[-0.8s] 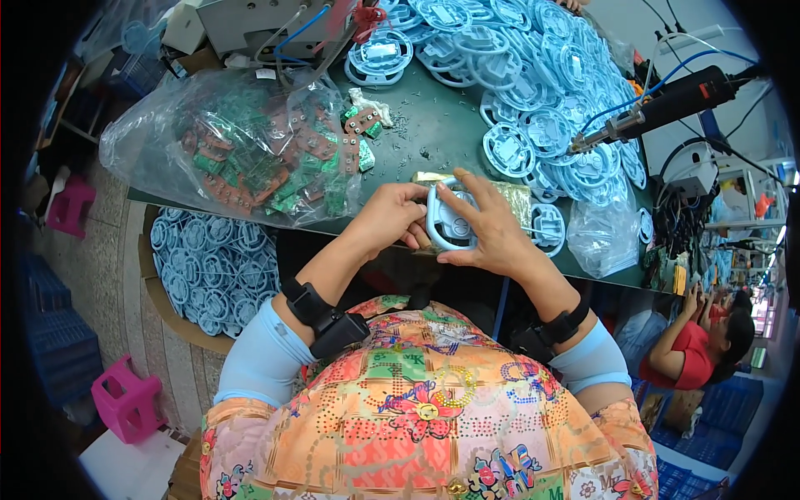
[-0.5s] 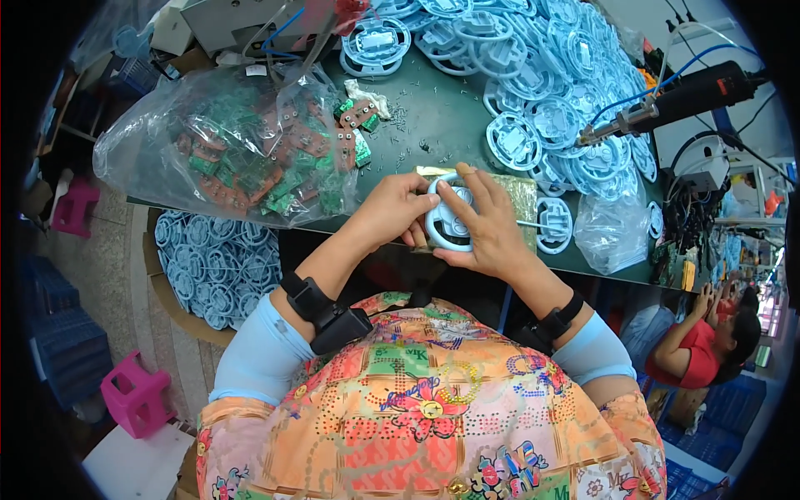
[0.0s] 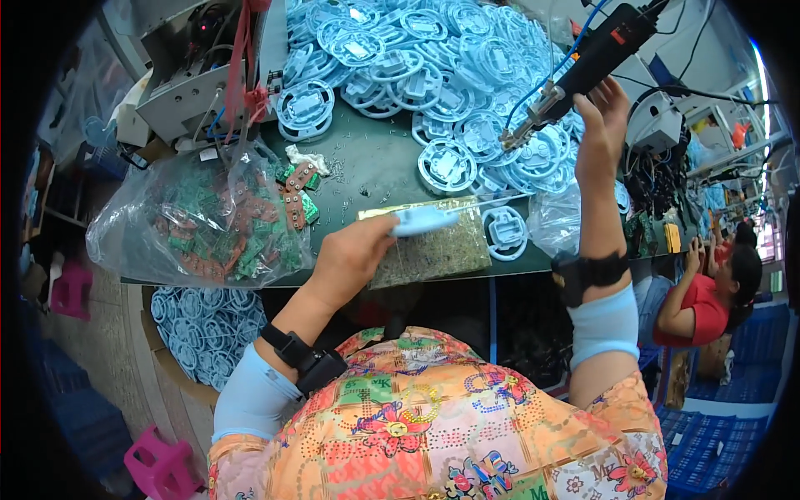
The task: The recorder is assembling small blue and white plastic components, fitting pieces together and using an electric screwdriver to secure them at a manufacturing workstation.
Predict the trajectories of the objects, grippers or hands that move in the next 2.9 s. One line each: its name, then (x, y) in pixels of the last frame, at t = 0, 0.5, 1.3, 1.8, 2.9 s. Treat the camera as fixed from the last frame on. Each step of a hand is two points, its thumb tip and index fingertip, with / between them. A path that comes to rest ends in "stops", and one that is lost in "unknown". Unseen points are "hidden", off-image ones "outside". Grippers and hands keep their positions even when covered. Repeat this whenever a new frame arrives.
light blue plastic ring assembly with thin stick: (424, 221) (410, 246) stops
black electric screwdriver: (589, 67) (564, 76) (516, 88) (506, 93) (417, 116)
left hand: (388, 239)/(388, 219) (373, 257)/(384, 242) (406, 276)/(396, 213) stops
right hand: (585, 89)/(600, 80) (572, 40)/(560, 13) (504, 40)/(509, 42) (488, 56)/(494, 59) (394, 66)/(408, 52)

